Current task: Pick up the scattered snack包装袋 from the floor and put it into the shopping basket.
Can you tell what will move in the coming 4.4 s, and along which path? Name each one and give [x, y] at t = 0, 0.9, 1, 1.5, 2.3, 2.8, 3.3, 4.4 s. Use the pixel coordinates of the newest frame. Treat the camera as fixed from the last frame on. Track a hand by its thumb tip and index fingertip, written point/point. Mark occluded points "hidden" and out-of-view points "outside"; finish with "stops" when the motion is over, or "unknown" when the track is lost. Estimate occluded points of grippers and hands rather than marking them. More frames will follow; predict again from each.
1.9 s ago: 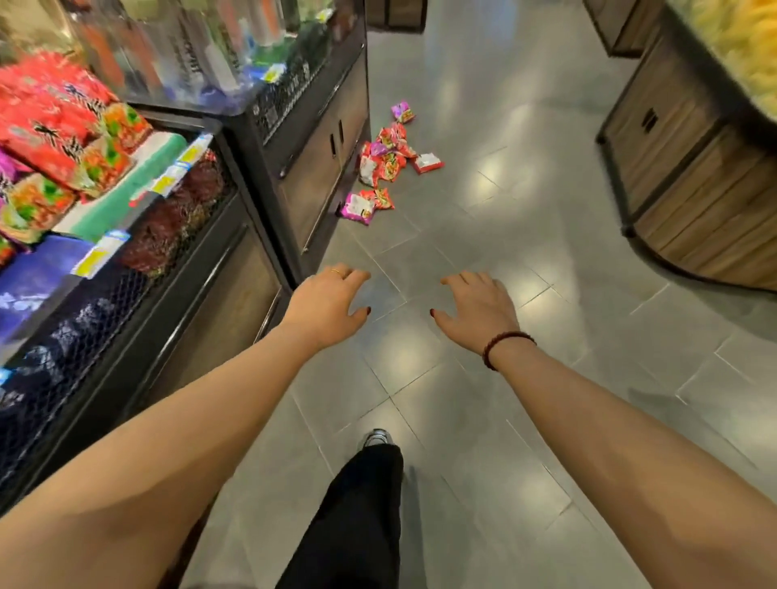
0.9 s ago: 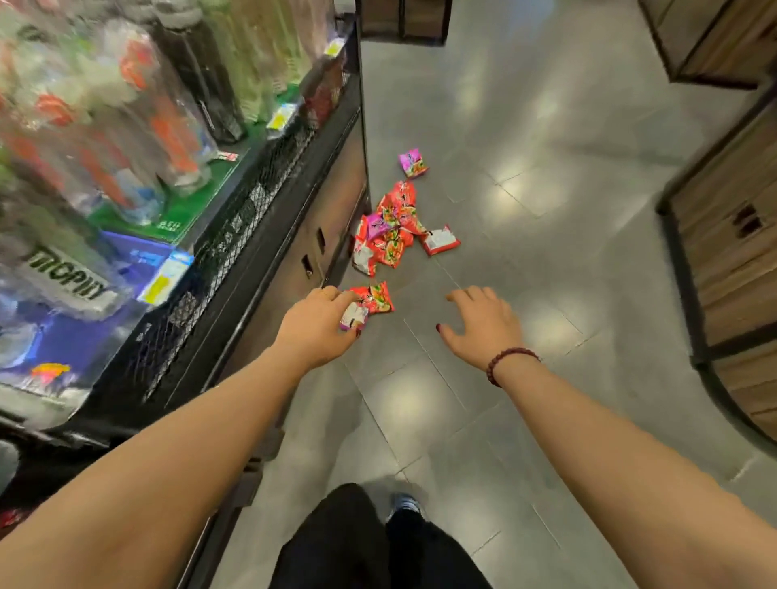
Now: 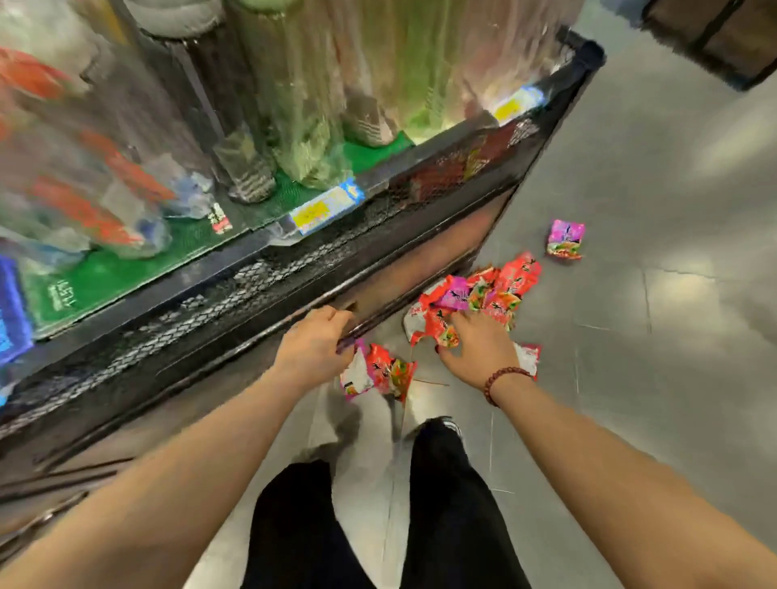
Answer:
purple noodle packet with white back label: [356, 374] [356, 374] [353, 370] [350, 368] [334, 440] outside outside hidden
red rice noodle packet: [391, 370] [390, 369] [388, 370] [387, 371] [382, 407] [267, 544] outside outside
left hand: [356, 346]/[353, 317] [363, 388]/[340, 380] [364, 390]/[342, 382] [363, 381]/[342, 370] [348, 449]/[321, 438] outside outside unknown
right hand: [442, 348]/[451, 328] [401, 375]/[395, 357] [398, 380]/[392, 361] [387, 381]/[379, 355] [376, 415]/[373, 377] outside/[219, 530] outside unknown

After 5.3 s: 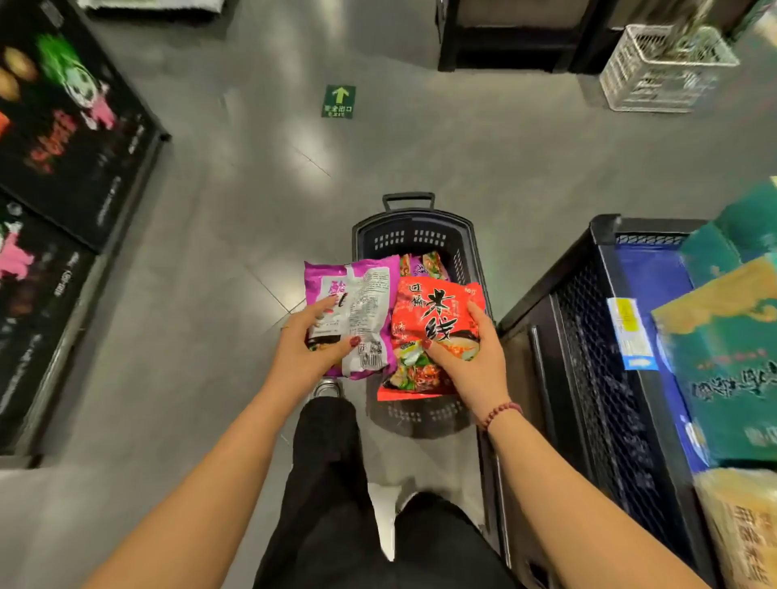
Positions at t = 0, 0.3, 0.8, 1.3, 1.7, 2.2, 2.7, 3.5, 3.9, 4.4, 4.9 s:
purple noodle packet with white back label: [352, 317] [359, 220] [414, 208] [437, 254] [439, 289] [439, 292] [436, 292] [436, 292] hidden hidden hidden
red rice noodle packet: [433, 336] [421, 257] [452, 255] [448, 295] [439, 326] [441, 328] [446, 328] [446, 328] [446, 328] hidden hidden
left hand: [356, 343]/[339, 302] [358, 245]/[353, 212] [405, 228]/[412, 203] [422, 260]/[435, 250] [424, 293]/[442, 286] [426, 300]/[444, 290] [426, 300]/[446, 297] [404, 336]/[423, 345] outside outside unknown
right hand: [426, 344]/[465, 300] [413, 260]/[455, 239] [443, 254]/[481, 249] [441, 290]/[473, 301] [434, 321]/[457, 333] [428, 320]/[448, 323] [431, 318]/[451, 321] [386, 398]/[398, 427] outside outside unknown

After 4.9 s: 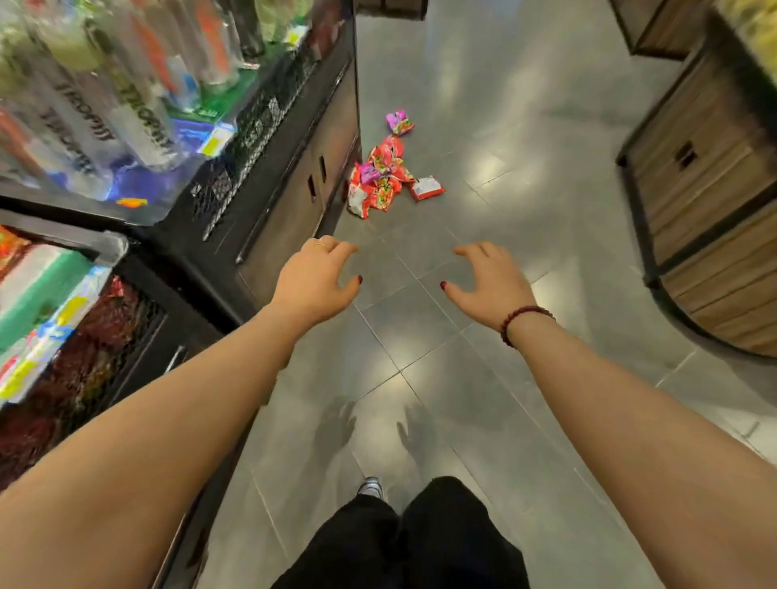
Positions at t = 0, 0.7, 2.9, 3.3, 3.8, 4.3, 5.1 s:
red rice noodle packet: [358, 198] [358, 198] [354, 192] [366, 187] [383, 159] [396, 105] [426, 184]
purple rice noodle packet: [370, 174] [370, 174] [369, 169] [376, 172] [390, 132] [390, 83] [401, 159]
left hand: [359, 276]/[354, 244] [401, 122]/[392, 103] [369, 192]/[355, 188] [374, 188]/[363, 184] [393, 157]/[376, 153] [407, 100]/[388, 97] [441, 170]/[433, 174]
right hand: [444, 280]/[456, 249] [470, 105]/[474, 91] [382, 179]/[372, 164] [391, 170]/[381, 164] [406, 132]/[397, 126] [409, 83]/[390, 78] [397, 145]/[397, 141]

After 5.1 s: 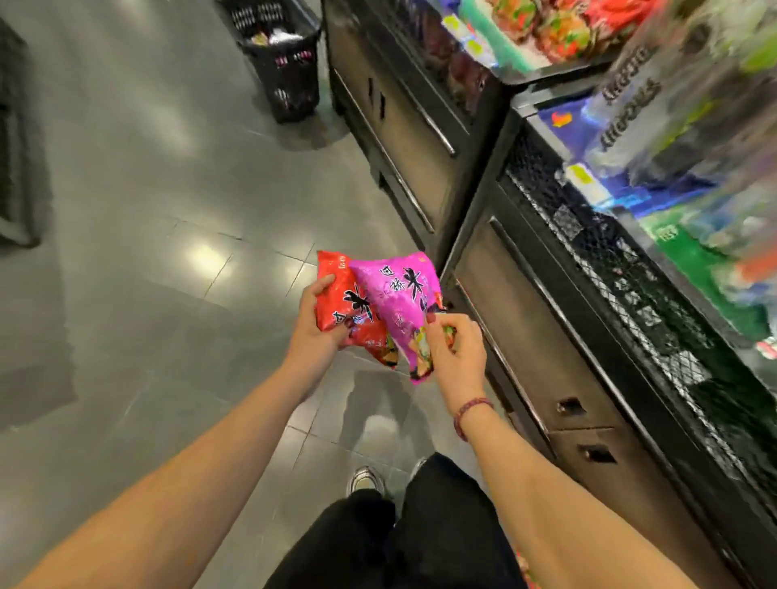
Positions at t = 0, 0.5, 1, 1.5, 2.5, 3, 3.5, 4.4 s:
red rice noodle packet: [353, 307] [274, 197] [219, 109] [164, 23] outside outside outside [273, 19]
purple rice noodle packet: [404, 308] [326, 191] [272, 99] [220, 16] outside outside outside [282, 29]
left hand: [346, 334]/[335, 278] [276, 215]/[254, 172] [212, 115]/[192, 79] [148, 19]/outside outside outside outside [270, 14]/[278, 13]
right hand: [426, 325]/[429, 324] [321, 193]/[336, 158] [268, 95]/[276, 76] [209, 10]/outside outside outside outside [275, 21]/[289, 21]

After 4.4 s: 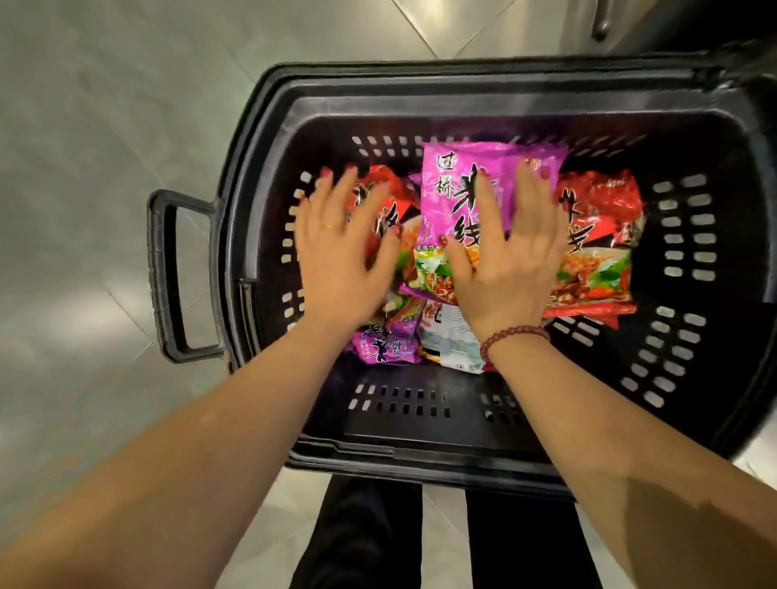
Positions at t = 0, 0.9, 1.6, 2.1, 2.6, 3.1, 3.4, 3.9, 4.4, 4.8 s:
red rice noodle packet: [382, 219] [358, 225] [358, 225] hidden hidden hidden hidden hidden hidden hidden
purple rice noodle packet: [482, 219] [486, 202] stops
left hand: [390, 229]/[382, 186] [417, 334]/[415, 279] unknown
right hand: [449, 228]/[490, 174] [570, 326]/[591, 268] unknown

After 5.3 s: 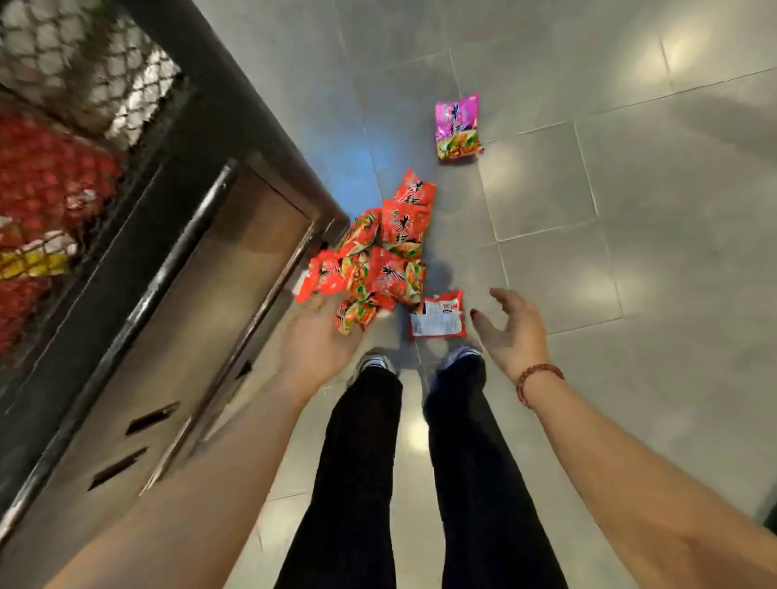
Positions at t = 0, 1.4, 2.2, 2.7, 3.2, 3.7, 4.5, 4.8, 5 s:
red rice noodle packet: [396, 277] [378, 286] [200, 366] outside outside outside outside outside outside
red noodle packet with white back label: [437, 317] [445, 309] [458, 272] [261, 449] outside outside outside outside outside
left hand: [359, 323]/[346, 298] [387, 299]/[376, 294] [221, 401]/[222, 369] outside outside outside outside outside outside
right hand: [475, 319]/[485, 300] [444, 311]/[450, 308] [464, 291]/[454, 272] [244, 525]/[271, 405] outside outside outside outside outside

